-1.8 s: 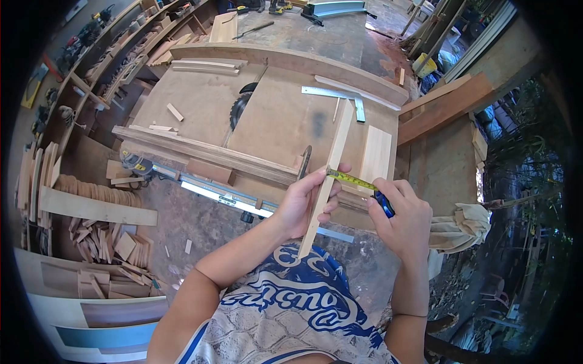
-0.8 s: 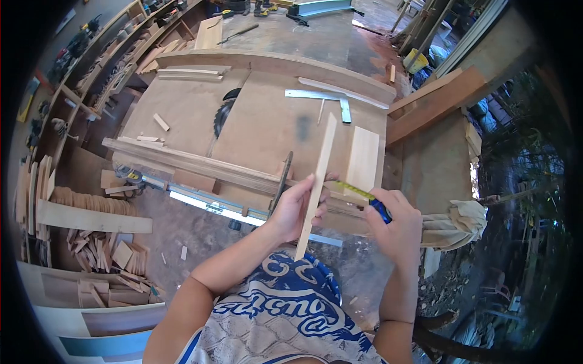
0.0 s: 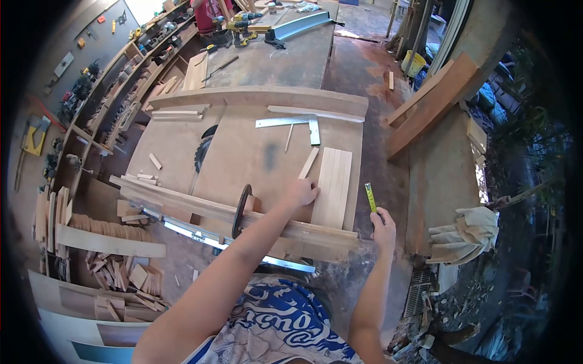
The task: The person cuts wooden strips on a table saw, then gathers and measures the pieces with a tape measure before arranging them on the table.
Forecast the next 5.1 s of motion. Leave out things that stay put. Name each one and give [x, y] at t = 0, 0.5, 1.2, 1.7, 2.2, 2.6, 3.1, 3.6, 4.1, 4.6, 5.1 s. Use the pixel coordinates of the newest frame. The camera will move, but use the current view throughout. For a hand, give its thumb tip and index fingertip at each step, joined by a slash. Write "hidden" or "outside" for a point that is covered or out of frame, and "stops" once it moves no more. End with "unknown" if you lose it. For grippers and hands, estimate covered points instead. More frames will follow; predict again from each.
blue tape measure with yellow blade: [377, 217] [379, 224] [380, 227] [354, 223] [298, 217] [285, 219] [281, 224] [282, 232] [285, 236] [282, 235] [287, 232]
short mitred wooden strip: [320, 185] [320, 184] [314, 184] [305, 168] [266, 182] [252, 183] [246, 186] [249, 190] [252, 191] [252, 191] [257, 192]
left hand: [317, 186]/[313, 184] [317, 187]/[320, 179] [317, 188]/[309, 185] [292, 173]/[303, 171] [245, 183]/[266, 183] [235, 181]/[246, 197] [226, 184]/[241, 199] [229, 188]/[243, 203] [230, 190]/[244, 202] [231, 191]/[244, 203] [237, 190]/[249, 204]
right hand: [373, 213]/[376, 209] [375, 219]/[378, 215] [377, 221]/[379, 216] [344, 218]/[352, 204] [287, 214]/[294, 197] [276, 214]/[280, 198] [271, 219]/[275, 201] [273, 225]/[276, 207] [276, 229]/[279, 210] [273, 228]/[276, 210] [280, 226]/[283, 209]

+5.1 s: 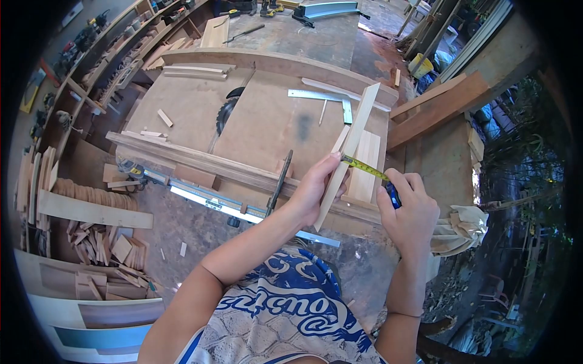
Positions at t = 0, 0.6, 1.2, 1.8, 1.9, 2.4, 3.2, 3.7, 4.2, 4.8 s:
blue tape measure with yellow blade: [392, 194] [398, 195] [411, 193] [401, 191] [397, 186] [374, 181] [372, 174] [371, 173] [291, 150] [237, 122]
short mitred wooden strip: [347, 155] [353, 156] [357, 140] [340, 154] [340, 155] [344, 160] stops
long square-ended wooden strip: [195, 68] [195, 68] [195, 68] [195, 68] [195, 68] [195, 68] [183, 37] [118, 40] [185, 140] [185, 150]
left hand: [337, 149]/[344, 165] [345, 150]/[352, 168] [351, 142]/[359, 146] [339, 156]/[337, 149] [340, 158]/[337, 150] [245, 73]/[247, 68] [185, 34]/[184, 32] [66, 41]/[91, 7] [192, 77]/[216, 78] [202, 80]/[216, 93]
right hand: [384, 189]/[389, 173] [389, 189]/[397, 174] [401, 188]/[407, 175] [395, 184]/[400, 178] [389, 180]/[394, 173] [369, 174]/[375, 171] [369, 167]/[378, 164] [367, 164]/[379, 160] [283, 141]/[296, 130] [226, 116]/[240, 97]

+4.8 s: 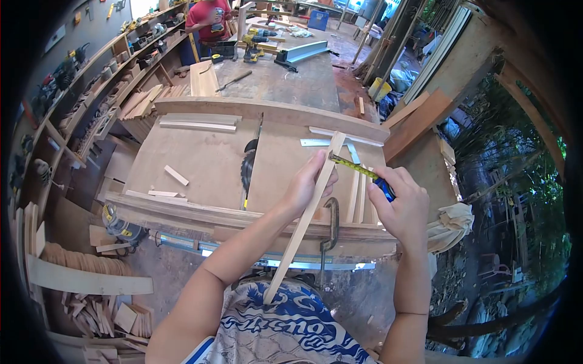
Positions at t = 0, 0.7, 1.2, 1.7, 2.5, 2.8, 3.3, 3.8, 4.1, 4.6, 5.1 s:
blue tape measure with yellow blade: [383, 188] [375, 188] [373, 190] [371, 190] [365, 185] [361, 182] [401, 184] [397, 208] [402, 210] stops
long square-ended wooden strip: [308, 214] [304, 211] [302, 211] [301, 211] [298, 210] [297, 211] [290, 206] [304, 172] [338, 175] [357, 165] [342, 175]
left hand: [319, 146]/[336, 160] [315, 146]/[326, 162] [310, 145]/[328, 162] [309, 144]/[328, 159] [307, 145]/[324, 160] [305, 146]/[322, 159] [293, 200]/[300, 193] [308, 155]/[323, 157] [346, 155]/[355, 159] [371, 155]/[368, 153] [356, 171]/[350, 163]
right hand: [373, 184]/[378, 169] [366, 183]/[370, 165] [363, 184]/[367, 166] [362, 184]/[366, 166] [356, 180]/[360, 163] [352, 177]/[357, 161] [396, 176]/[403, 169] [396, 199]/[402, 199] [402, 201]/[406, 202] [403, 207]/[406, 206] [406, 205]/[403, 202]

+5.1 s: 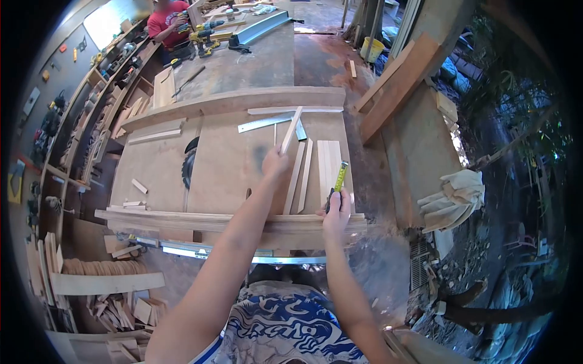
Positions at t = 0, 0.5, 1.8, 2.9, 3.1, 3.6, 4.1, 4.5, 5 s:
blue tape measure with yellow blade: [334, 200] [333, 200] [389, 181] [399, 179] [397, 182] [386, 185] [372, 192] [363, 205] [378, 195]
left hand: [284, 152]/[280, 142] [283, 156]/[281, 149] [319, 168]/[314, 162] [351, 147]/[342, 132] [351, 147]/[344, 132] [351, 171]/[336, 155] [318, 169]/[309, 165] [299, 182]/[291, 173] [329, 126]/[326, 119]
right hand: [335, 191]/[336, 185] [338, 191]/[338, 184] [390, 169]/[384, 167] [402, 169]/[398, 167] [401, 171]/[395, 169] [388, 173]/[382, 172] [372, 177]/[365, 178] [359, 195]/[354, 194] [377, 184]/[372, 183]

